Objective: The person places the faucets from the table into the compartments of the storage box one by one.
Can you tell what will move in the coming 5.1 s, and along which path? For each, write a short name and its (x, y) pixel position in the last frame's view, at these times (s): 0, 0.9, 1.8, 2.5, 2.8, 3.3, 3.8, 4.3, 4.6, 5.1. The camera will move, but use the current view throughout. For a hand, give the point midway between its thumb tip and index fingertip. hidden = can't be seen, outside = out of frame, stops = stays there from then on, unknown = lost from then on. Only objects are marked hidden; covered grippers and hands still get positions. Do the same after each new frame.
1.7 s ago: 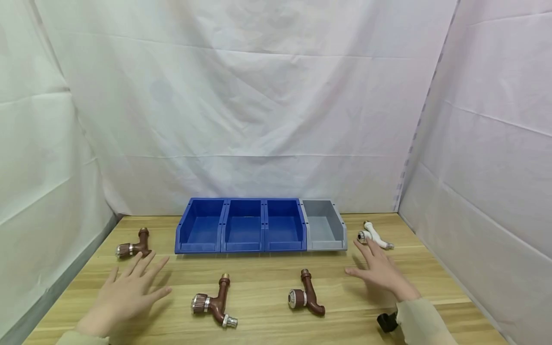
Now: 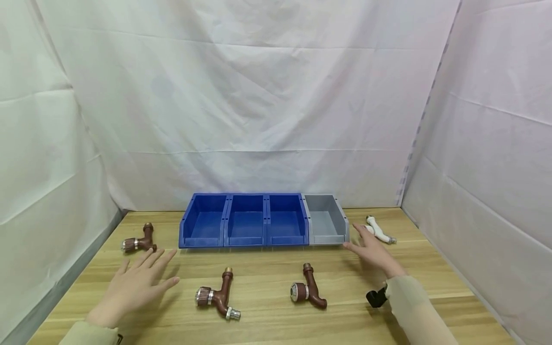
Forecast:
right hand: (351, 234) (349, 225) stops

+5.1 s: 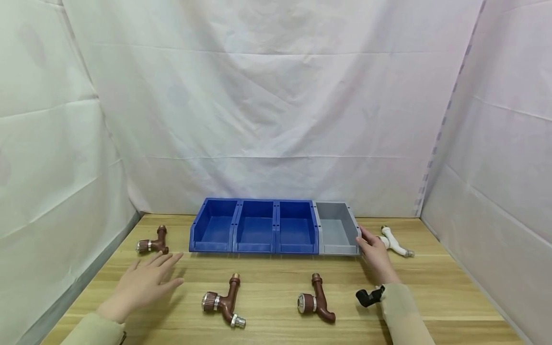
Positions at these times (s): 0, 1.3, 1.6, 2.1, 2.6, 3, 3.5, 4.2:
left hand: (181, 268) (179, 265) (180, 264) (175, 264) (174, 261) (172, 261) (168, 257) (165, 252)

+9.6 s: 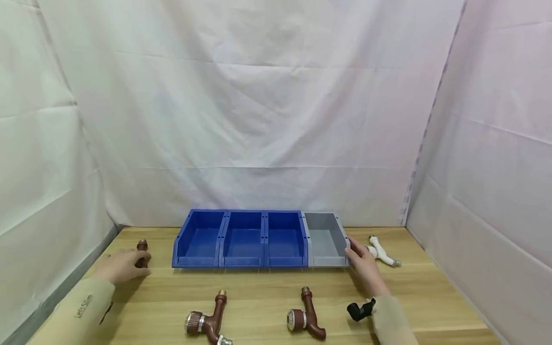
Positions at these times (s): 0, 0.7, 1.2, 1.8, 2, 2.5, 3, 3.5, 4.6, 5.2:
brown faucet: (141, 257) (141, 255) (140, 256) (136, 255) (136, 254) (138, 255) (136, 253) (134, 253) (132, 247) (133, 244)
left hand: (147, 267) (148, 265) (147, 267) (143, 267) (144, 267) (145, 266) (142, 265) (142, 265) (141, 259) (141, 257)

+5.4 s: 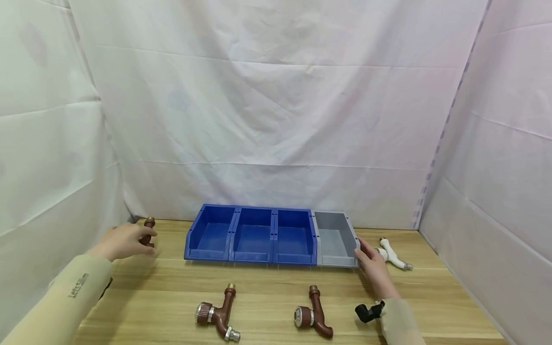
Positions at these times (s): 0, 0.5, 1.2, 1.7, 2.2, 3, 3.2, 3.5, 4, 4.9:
brown faucet: (147, 234) (147, 232) (147, 230) (148, 228) (150, 227) (153, 226) (154, 224) (155, 224) (158, 223) (163, 222)
left hand: (155, 246) (155, 245) (156, 243) (157, 239) (158, 239) (162, 237) (162, 237) (164, 236) (167, 235) (171, 234)

